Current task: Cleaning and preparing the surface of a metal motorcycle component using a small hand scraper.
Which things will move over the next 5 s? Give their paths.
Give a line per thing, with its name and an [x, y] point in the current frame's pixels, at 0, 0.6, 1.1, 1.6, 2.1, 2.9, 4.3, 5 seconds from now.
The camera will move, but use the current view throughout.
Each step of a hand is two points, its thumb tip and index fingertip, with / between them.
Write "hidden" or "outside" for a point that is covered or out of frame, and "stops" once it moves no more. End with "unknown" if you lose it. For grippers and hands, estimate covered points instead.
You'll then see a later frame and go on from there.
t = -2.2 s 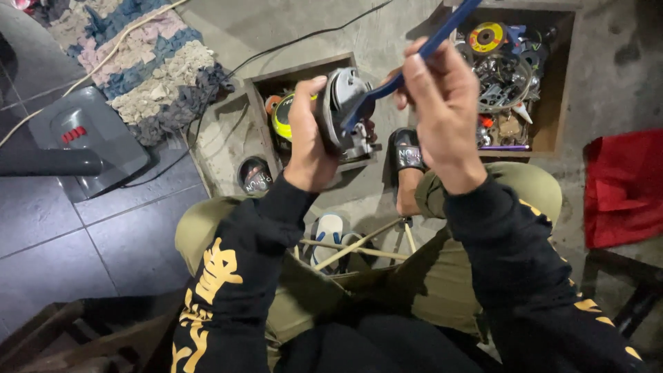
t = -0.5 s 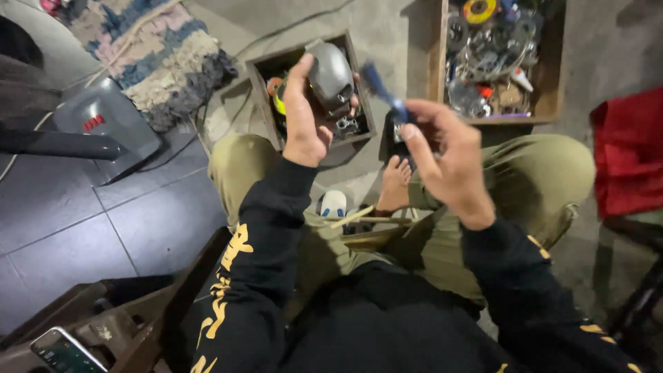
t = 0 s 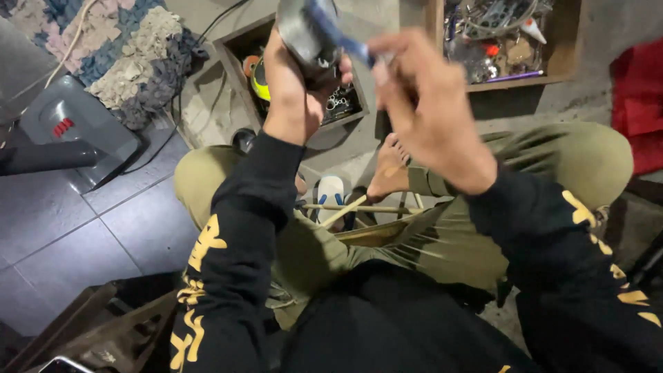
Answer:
gray metal housing: [308, 33] [332, 55] [336, 67] [342, 67] [345, 70] [347, 66] [341, 64] [341, 62]
small blue-handled brush: [363, 52] [378, 85] [391, 78] [400, 62] [410, 58] [409, 77] [397, 81] [406, 72]
left hand: [285, 22]/[325, 31] [306, 35]/[320, 41] [310, 44]/[325, 52] [317, 45]/[330, 47] [320, 45]/[337, 49] [320, 42]/[336, 46] [314, 41]/[329, 46] [315, 47]/[330, 51]
right hand: [380, 70]/[372, 55] [391, 91]/[386, 83] [398, 87]/[397, 80] [407, 72]/[407, 64] [416, 68]/[412, 62] [416, 76]/[409, 72] [405, 78]/[399, 71] [418, 72]/[410, 62]

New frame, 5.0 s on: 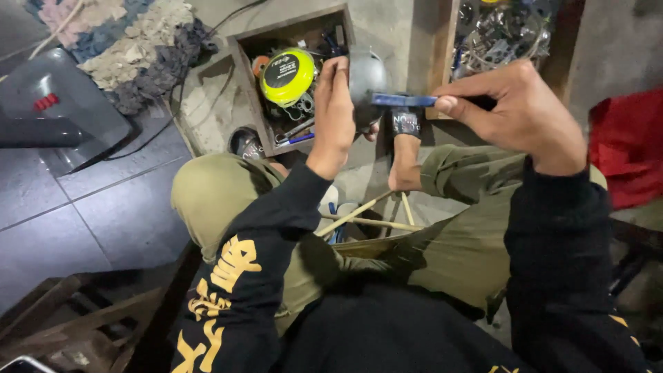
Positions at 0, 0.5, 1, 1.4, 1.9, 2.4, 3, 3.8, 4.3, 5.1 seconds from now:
gray metal housing: [366, 85] [372, 89] [370, 89] [371, 96] [367, 98] [364, 91] [364, 92] [359, 88] [348, 85] [345, 86]
small blue-handled brush: [431, 102] [439, 106] [438, 80] [437, 68] [426, 69] [421, 71] [422, 70] [423, 78] [421, 86] [421, 86]
left hand: [342, 69]/[355, 74] [348, 67]/[361, 68] [348, 64]/[364, 65] [347, 69]/[359, 69] [346, 68]/[358, 69] [347, 65]/[356, 71] [344, 67]/[355, 73] [339, 64]/[349, 67] [323, 65]/[336, 59] [320, 63]/[357, 75]
right hand: [444, 103]/[436, 92] [446, 108]/[439, 99] [446, 91]/[438, 81] [443, 69]/[438, 64] [431, 71]/[427, 71] [427, 74]/[421, 73] [430, 74]/[425, 76] [428, 86]/[421, 86] [424, 91]/[418, 86] [425, 96]/[418, 90]

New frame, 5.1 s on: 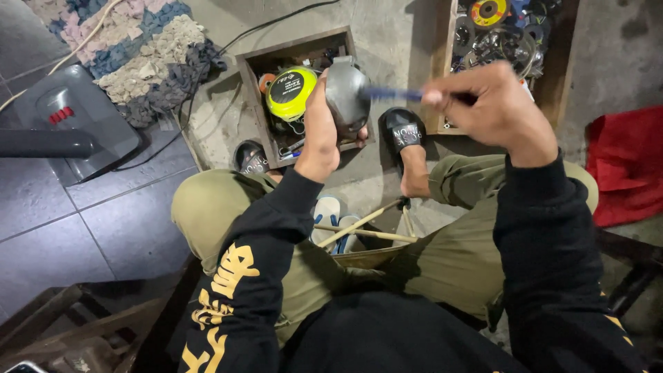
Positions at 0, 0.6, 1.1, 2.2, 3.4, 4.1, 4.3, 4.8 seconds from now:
small blue-handled brush: [420, 95] [416, 115] [426, 97] [426, 79] [410, 98] [412, 94] [412, 91] [415, 99]
left hand: [323, 74]/[358, 86] [325, 69]/[367, 93] [329, 75]/[364, 88] [332, 76]/[354, 64] [319, 79]/[363, 101] stops
right hand: [423, 105]/[417, 99] [423, 111]/[417, 109] [431, 98]/[423, 94] [432, 85]/[418, 100] [414, 95]/[413, 114] [417, 92]/[416, 114] [418, 94]/[418, 115] [421, 97]/[427, 118]

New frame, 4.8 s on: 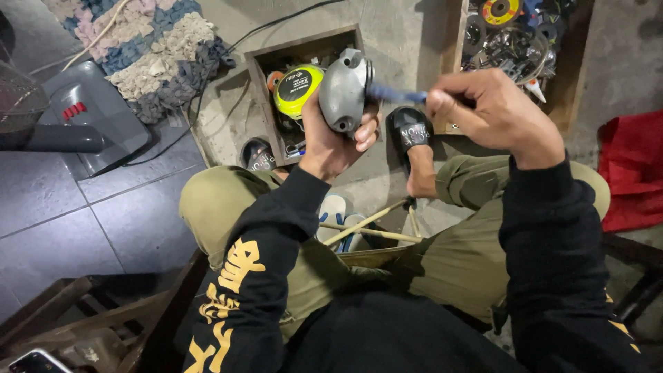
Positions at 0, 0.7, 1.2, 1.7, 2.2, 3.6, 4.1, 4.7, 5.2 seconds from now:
gray metal housing: [344, 90] [343, 91] [342, 89] [358, 92] [370, 100] [375, 101] [383, 109] [360, 95] [358, 90]
small blue-handled brush: [424, 97] [422, 91] [418, 78] [425, 90] [429, 82] [432, 75] [421, 80] [410, 113] [407, 119]
left hand: [325, 80]/[366, 102] [326, 82]/[366, 99] [322, 74]/[368, 97] [331, 72]/[350, 72] [346, 79]/[357, 79] [354, 79]/[362, 80] [365, 86]/[373, 90] [334, 76]/[346, 77] [335, 72]/[346, 76]
right hand: [430, 96]/[435, 118] [427, 96]/[430, 115] [422, 87]/[422, 108] [427, 98]/[432, 117] [432, 84]/[437, 98] [432, 77]/[438, 100] [424, 82]/[424, 103] [417, 113]/[424, 128] [414, 115]/[422, 131]

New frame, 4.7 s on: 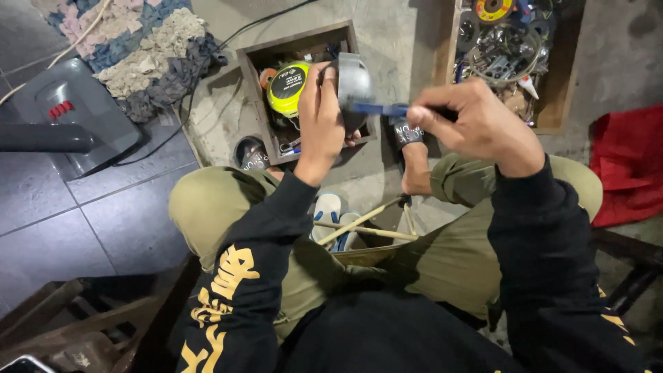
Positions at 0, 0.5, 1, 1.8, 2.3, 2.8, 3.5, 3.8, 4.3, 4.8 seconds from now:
gray metal housing: [354, 91] [352, 86] [346, 89] [334, 81] stops
small blue-handled brush: [405, 110] [401, 115] [402, 120] [401, 101] [399, 99] [391, 108] [387, 113] [382, 119] stops
left hand: [328, 72]/[340, 73] [328, 68]/[340, 72] [323, 70]/[338, 74] [311, 52]/[341, 69] [307, 57]/[339, 67] stops
right hand: [412, 109]/[419, 124] [409, 112]/[417, 128] [408, 118]/[415, 132] [405, 106]/[409, 112] [403, 107]/[408, 115] [395, 111]/[402, 121] [393, 118]/[401, 128] [395, 121]/[400, 130] stops

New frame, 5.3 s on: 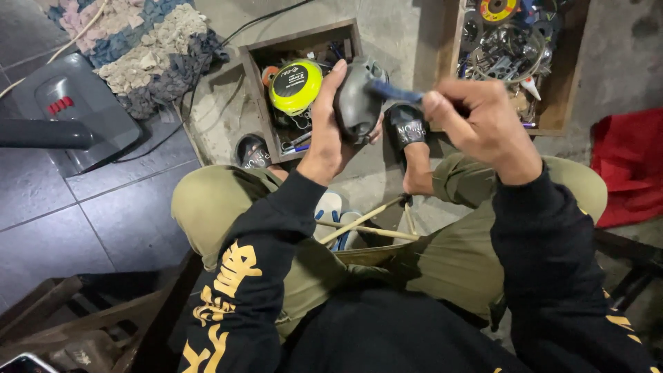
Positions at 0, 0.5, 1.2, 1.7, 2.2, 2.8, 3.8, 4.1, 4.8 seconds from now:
small blue-handled brush: [421, 99] [416, 105] [414, 117] [421, 106] [422, 101] [423, 103] [416, 121] [415, 117] [426, 103]
left hand: [343, 66]/[371, 84] [336, 66]/[370, 92] [332, 69]/[367, 90] [340, 66]/[364, 83] [338, 67]/[368, 94] [345, 73]/[360, 85] [336, 68]/[348, 71] [334, 67]/[348, 72] [341, 71]/[353, 73]
right hand: [422, 102]/[448, 131] [419, 115]/[428, 135] [421, 117]/[432, 140] [423, 108]/[431, 131] [422, 109]/[428, 131] [425, 106]/[431, 130] [420, 120]/[423, 141] [420, 117]/[427, 139] [431, 99]/[438, 128]

